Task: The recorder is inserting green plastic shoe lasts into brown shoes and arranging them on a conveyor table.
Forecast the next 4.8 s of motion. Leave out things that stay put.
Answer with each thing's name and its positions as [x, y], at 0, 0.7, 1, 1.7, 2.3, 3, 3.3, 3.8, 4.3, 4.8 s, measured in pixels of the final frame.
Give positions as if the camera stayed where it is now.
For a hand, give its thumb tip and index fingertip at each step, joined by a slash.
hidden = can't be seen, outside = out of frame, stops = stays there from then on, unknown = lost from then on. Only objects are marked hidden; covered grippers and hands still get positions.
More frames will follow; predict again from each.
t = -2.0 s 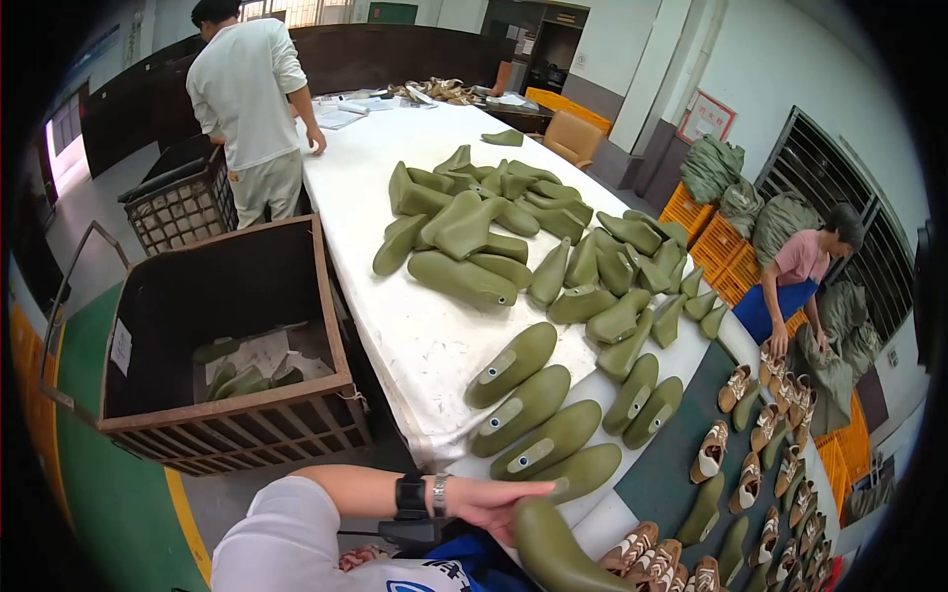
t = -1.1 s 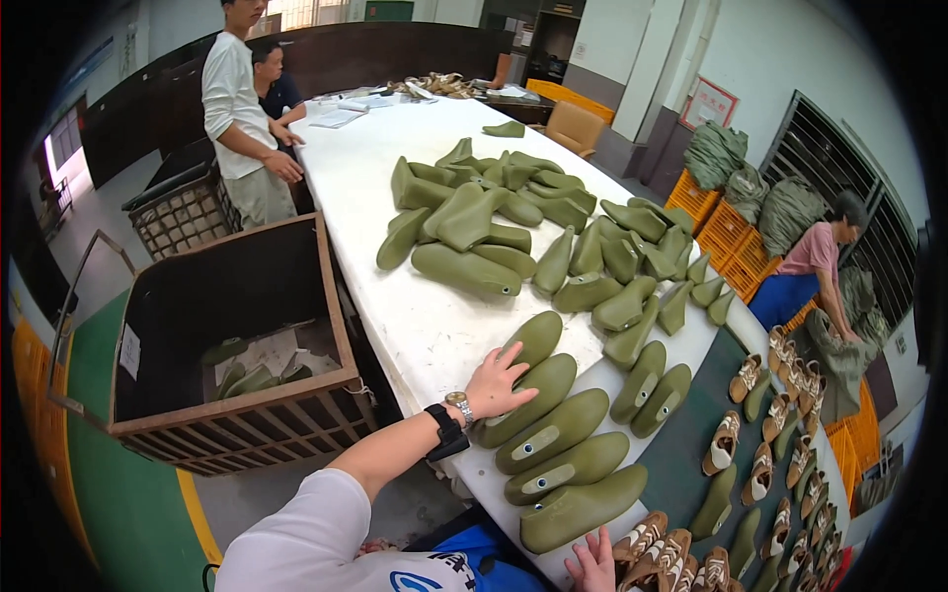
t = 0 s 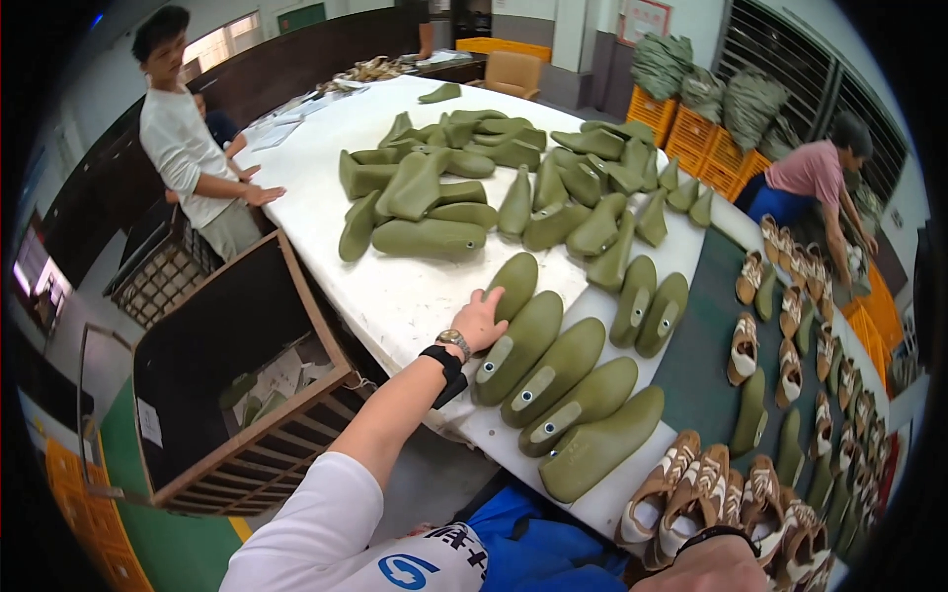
green plastic shoe last: [600, 444] [600, 444] [602, 443] [625, 442] [636, 436] [708, 394] [723, 349] [709, 366] [703, 364] [715, 357]

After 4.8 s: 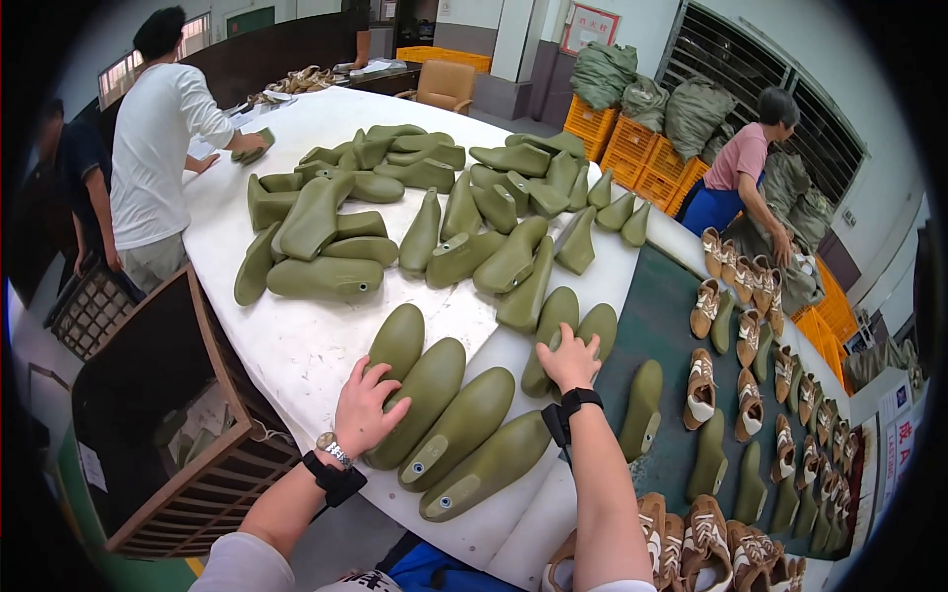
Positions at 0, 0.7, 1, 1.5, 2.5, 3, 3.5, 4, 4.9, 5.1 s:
green plastic shoe last: [592, 337] [592, 337] [592, 337] [592, 337] [592, 337] [592, 337] [592, 337] [592, 337] [609, 353] [607, 356]
green plastic shoe last: [526, 289] [531, 276] [544, 282] [526, 291] [527, 321] stops
green plastic shoe last: [511, 255] [511, 255] [511, 255] [511, 255] [509, 253] [498, 295] stops
green plastic shoe last: [464, 258] [464, 258] [464, 258] [464, 258] [464, 258] [489, 249] [469, 276] [458, 283] [465, 288] [465, 288]
left hand: [405, 404]/[394, 387] [536, 315]/[505, 285] [516, 319]/[517, 288] [498, 328]/[499, 289] [499, 278]/[494, 252] [470, 262]/[459, 256] [457, 303]/[439, 294] [463, 285]/[445, 262] [394, 393]/[393, 382] [396, 388]/[395, 383]
right hand: [541, 347]/[566, 327] [541, 347]/[563, 331] [546, 345]/[567, 330] [545, 347]/[566, 332] [550, 338]/[572, 329] [560, 335]/[581, 328] [560, 336]/[580, 329] [560, 337]/[580, 330] [581, 374]/[592, 350] [572, 377]/[580, 356]

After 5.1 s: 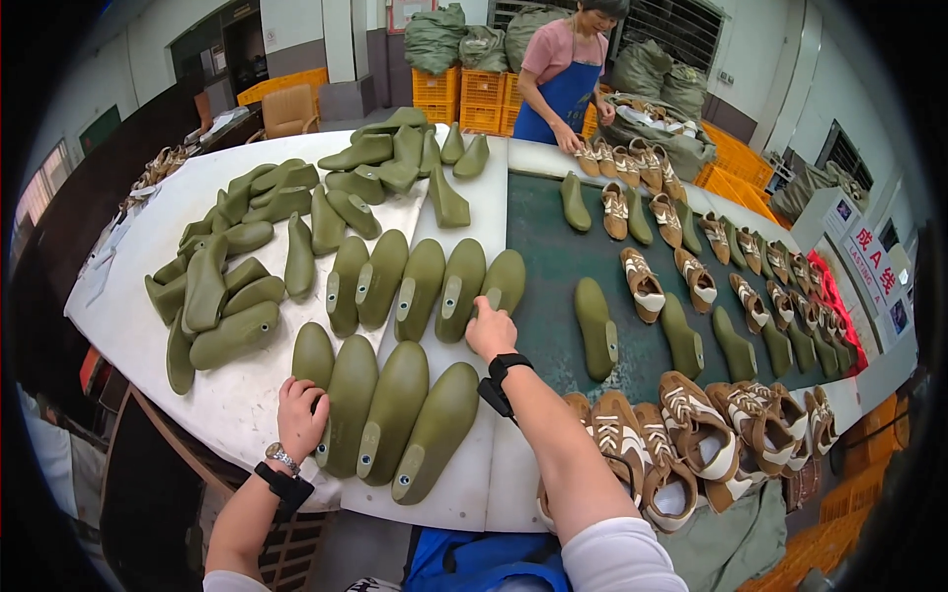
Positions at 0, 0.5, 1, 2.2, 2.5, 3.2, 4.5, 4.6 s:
green plastic shoe last: [501, 289] [497, 301] [497, 301] [497, 301] [503, 292] [526, 316] [547, 330] [547, 330]
brown shoe with white stripes: [618, 444] [618, 444] [611, 460] [584, 273] stops
left hand: [325, 399]/[323, 396] [324, 399]/[322, 397] [319, 396]/[316, 393] [318, 409]/[315, 406] [322, 401]/[320, 400] [320, 399]/[318, 400] [316, 502]/[324, 494] [334, 518]/[344, 511]
right hand: [478, 322]/[478, 299] [472, 322]/[496, 281] [615, 528]/[615, 503] [509, 283]/[515, 266] [469, 320]/[482, 302] [531, 349]/[526, 343] outside outside

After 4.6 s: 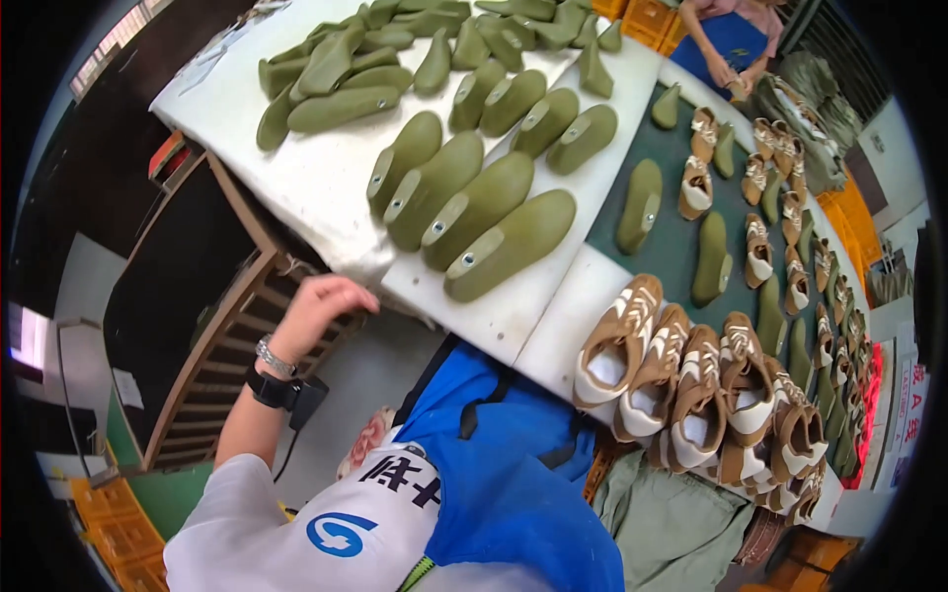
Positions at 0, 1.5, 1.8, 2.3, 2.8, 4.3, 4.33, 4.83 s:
brown shoe with white stripes: [618, 339] [618, 339] [618, 339] [618, 339] [613, 326] [614, 195] [616, 179] [638, 156]
left hand: [356, 290]/[369, 290] [411, 362]/[405, 364] [402, 342]/[406, 335] [392, 185]/[387, 171] [389, 178]/[385, 175] [331, 203]/[319, 188] [330, 203]/[319, 188] [326, 215]/[316, 197]
right hand: [549, 559]/[543, 553] [570, 461]/[573, 456] [554, 426]/[556, 410] [537, 414]/[536, 394] [563, 396]/[577, 377] [594, 253]/[610, 247] [600, 225]/[616, 221] [627, 178]/[640, 159]

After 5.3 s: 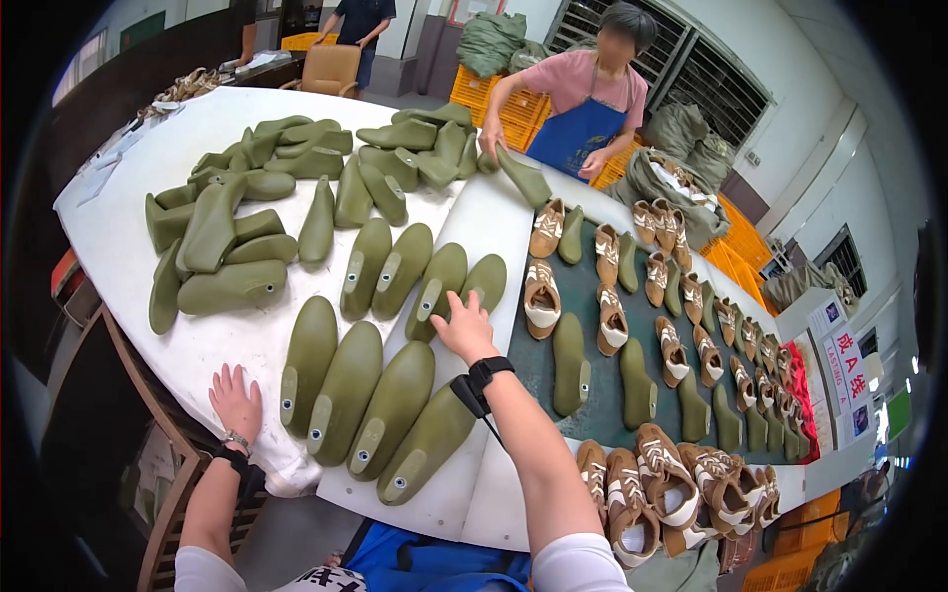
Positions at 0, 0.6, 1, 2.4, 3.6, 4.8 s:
green plastic shoe last: [478, 293] [473, 310] [478, 310] [497, 301] stops
green plastic shoe last: [382, 192] [382, 192] [382, 192] [371, 185] [355, 261] [355, 261]
left hand: [251, 388]/[235, 369] [256, 391]/[238, 373] [293, 316]/[283, 282] [396, 200]/[384, 187] [353, 226]/[339, 191] [319, 222]/[292, 214]
right hand: [441, 319]/[455, 293] [465, 332]/[471, 309] [454, 341]/[469, 317] [485, 328]/[493, 309] stops

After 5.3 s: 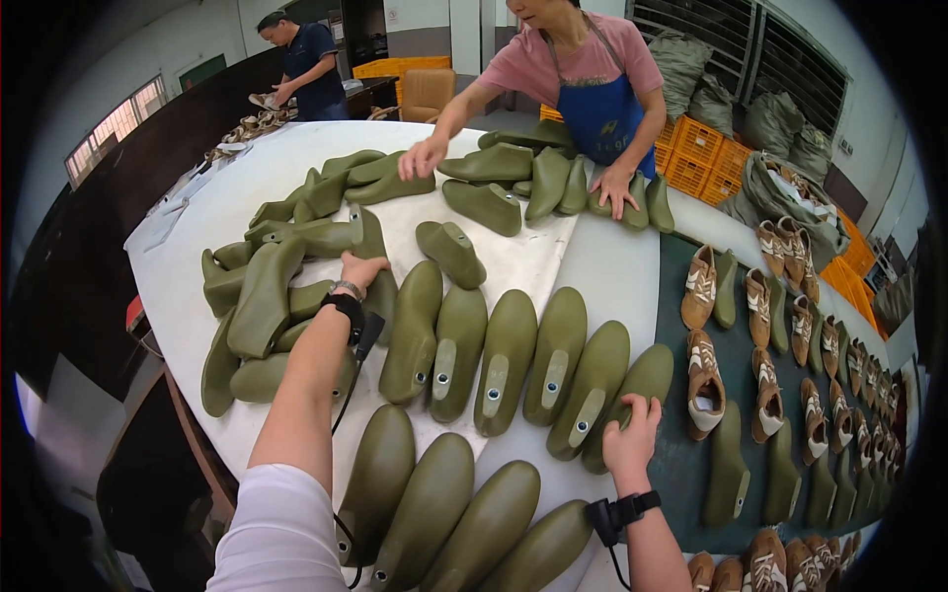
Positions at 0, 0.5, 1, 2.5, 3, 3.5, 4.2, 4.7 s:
green plastic shoe last: [634, 400] [640, 403] [639, 404] [649, 476] stops
green plastic shoe last: [369, 258] [446, 372] [462, 399] stops
left hand: [389, 262]/[355, 254] [408, 343]/[453, 328] [412, 380]/[456, 376] [332, 459]/[309, 442] [334, 456]/[311, 438] unknown
right hand: [617, 426]/[629, 402] [618, 417]/[629, 393] [613, 416]/[627, 388] [657, 472]/[679, 430] unknown

